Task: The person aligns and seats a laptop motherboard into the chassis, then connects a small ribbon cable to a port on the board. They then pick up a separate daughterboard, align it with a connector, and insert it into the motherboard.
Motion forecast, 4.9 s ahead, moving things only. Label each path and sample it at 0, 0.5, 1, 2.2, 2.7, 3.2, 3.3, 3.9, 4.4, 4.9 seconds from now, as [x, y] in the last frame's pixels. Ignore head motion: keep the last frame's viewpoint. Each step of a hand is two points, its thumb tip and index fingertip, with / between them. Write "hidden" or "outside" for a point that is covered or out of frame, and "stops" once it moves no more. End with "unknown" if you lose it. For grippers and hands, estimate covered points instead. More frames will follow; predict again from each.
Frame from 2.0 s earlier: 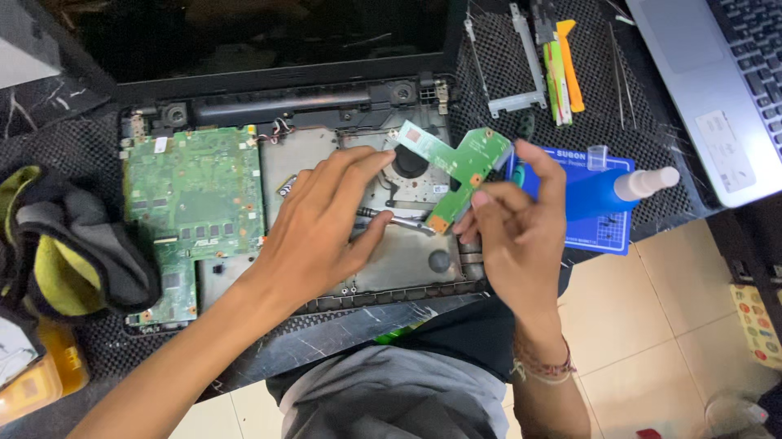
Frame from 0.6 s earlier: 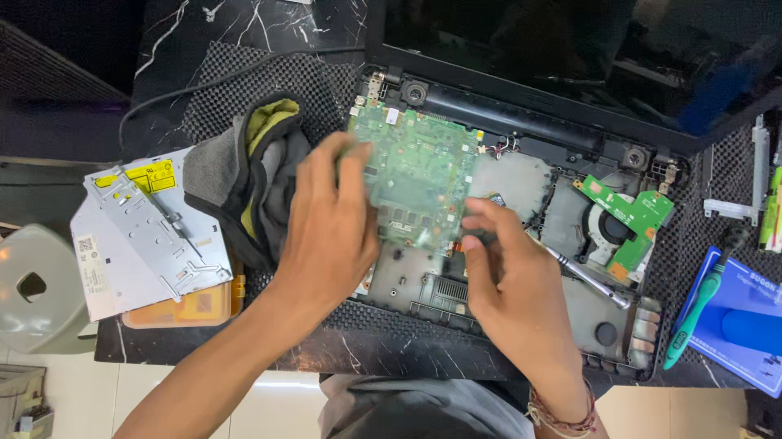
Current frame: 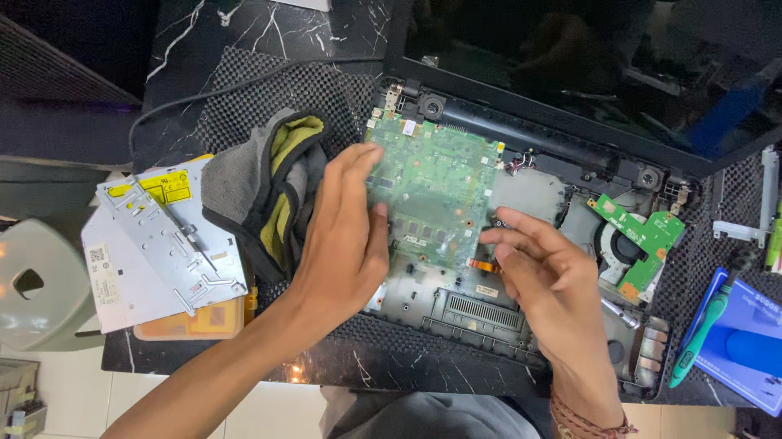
left hand: [374, 208]/[379, 153] [366, 228]/[349, 139] [376, 226]/[345, 136] [273, 166]/[329, 118] [290, 165]/[316, 114] [283, 166]/[321, 115] [281, 164]/[320, 113] [285, 164]/[322, 114] [289, 164]/[325, 116] [292, 164]/[327, 115]
right hand: [502, 250]/[496, 213] [480, 240]/[480, 228] [484, 237]/[486, 225] [476, 237]/[486, 219] [481, 234]/[489, 217] [472, 246]/[486, 221] [474, 243]/[487, 219] [473, 247]/[486, 220] [474, 246]/[488, 219] [476, 244]/[484, 214]

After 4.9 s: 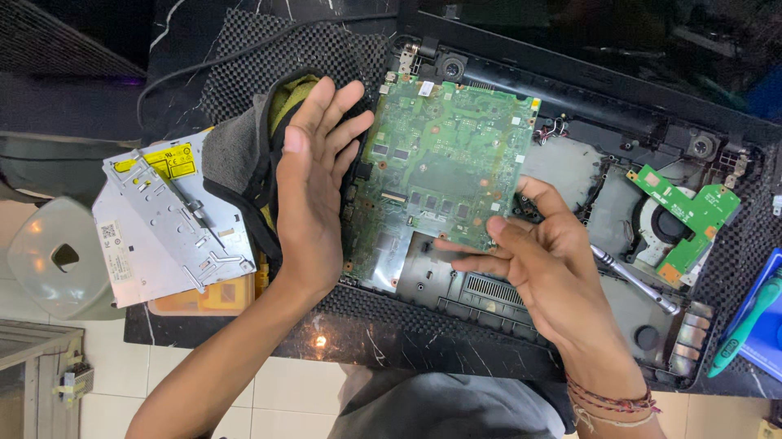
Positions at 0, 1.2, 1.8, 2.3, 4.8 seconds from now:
large green laptop motherboard: [442, 165] [457, 166] [453, 164] [451, 165] [452, 126]
left hand: [290, 136]/[332, 82] [407, 146]/[434, 68] [423, 118]/[421, 43] [410, 116]/[416, 46] [391, 123]/[425, 69]
right hand: [497, 223]/[507, 190] [471, 244]/[508, 189] [466, 255]/[510, 198] [464, 256]/[509, 197] unknown

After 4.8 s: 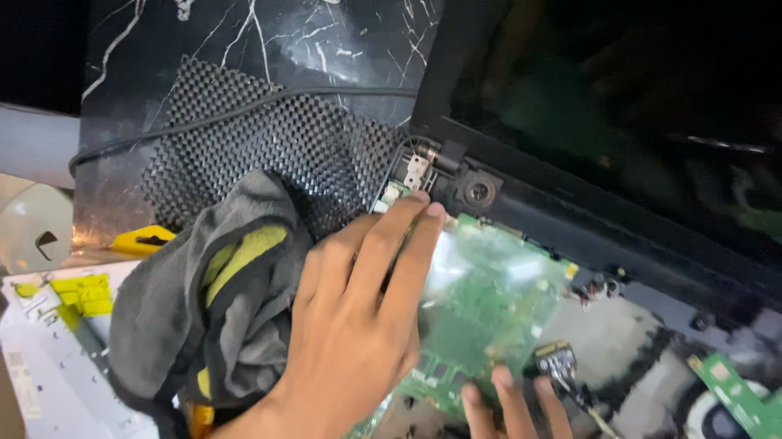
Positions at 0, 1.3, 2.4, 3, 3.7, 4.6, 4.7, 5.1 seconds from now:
large green laptop motherboard: [458, 311] [425, 346] [427, 335] [427, 336] [428, 335] [422, 337] stops
small black ribbon cable with gold connector: [450, 221] [426, 225] [442, 232] [442, 233] [442, 224] stops
left hand: [376, 281]/[434, 214] [427, 369]/[419, 279] [428, 375]/[426, 275] [428, 375]/[428, 275] [429, 377]/[426, 276] [424, 373]/[425, 273] [425, 375]/[424, 274] [417, 381]/[421, 276]

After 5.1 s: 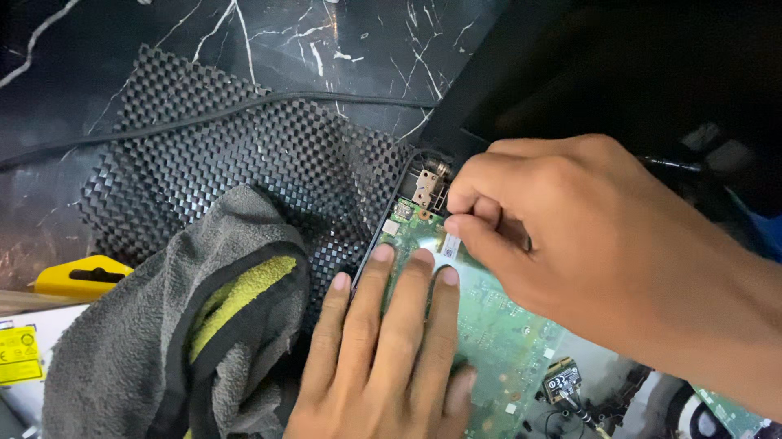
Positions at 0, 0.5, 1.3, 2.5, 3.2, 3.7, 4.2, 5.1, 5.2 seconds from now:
large green laptop motherboard: [459, 335] [458, 336] [438, 329] [443, 342] [454, 347] [473, 379] [464, 361] [462, 364] [457, 360]
left hand: [473, 379]/[449, 270] [473, 379]/[447, 272] outside/[548, 425] outside outside outside [559, 409]/[581, 309] [552, 400]/[585, 326] [548, 398]/[581, 326]
right hand: [465, 219]/[500, 254] [460, 232]/[479, 242] [450, 233]/[458, 230] [578, 378]/[543, 294] outside outside outside outside/[569, 403] outside/[564, 389]

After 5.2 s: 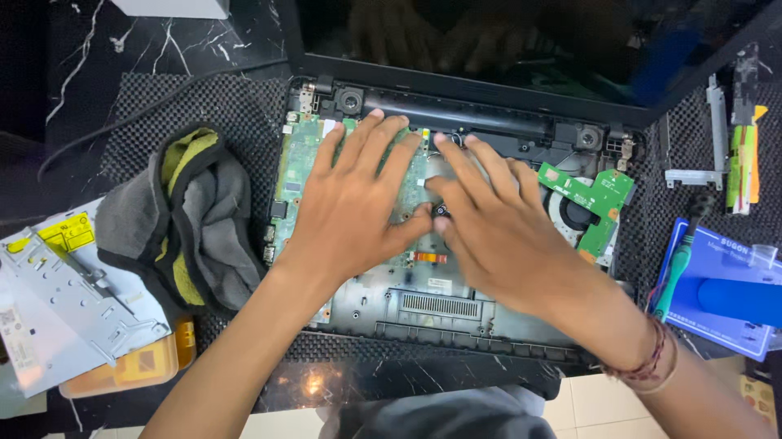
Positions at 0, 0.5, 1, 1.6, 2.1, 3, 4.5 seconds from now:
left hand: [424, 205]/[415, 140] [426, 208]/[415, 144] [421, 212]/[406, 134] [357, 240]/[386, 186] [358, 235]/[370, 186] [359, 238]/[369, 189] [399, 222]/[409, 169]
right hand: [443, 224]/[435, 198] [453, 217]/[443, 191] [436, 233]/[431, 182] [423, 215]/[429, 203] [422, 212]/[426, 216] [424, 210]/[429, 214] [427, 198]/[425, 210]

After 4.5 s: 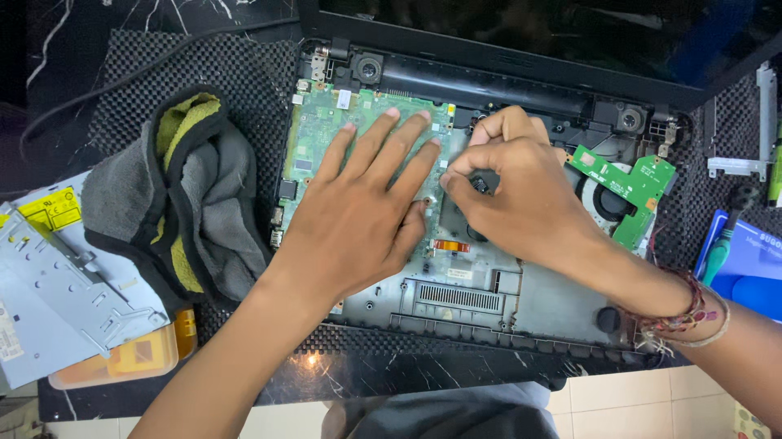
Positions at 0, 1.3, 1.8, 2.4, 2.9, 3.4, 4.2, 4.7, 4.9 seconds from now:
left hand: [422, 205]/[434, 147] [465, 252]/[442, 146] [460, 268]/[443, 144] [451, 271]/[441, 144] [445, 259]/[440, 144] [450, 263]/[442, 148] [452, 270]/[441, 149] [456, 273]/[443, 143] [457, 275]/[442, 144]
right hand: [449, 179]/[447, 193] [449, 183]/[445, 190] [472, 133]/[452, 100] [451, 178]/[446, 101] [447, 188]/[448, 101] [445, 188]/[446, 99] [445, 186]/[450, 100] [453, 190]/[446, 97] [453, 191]/[446, 98]

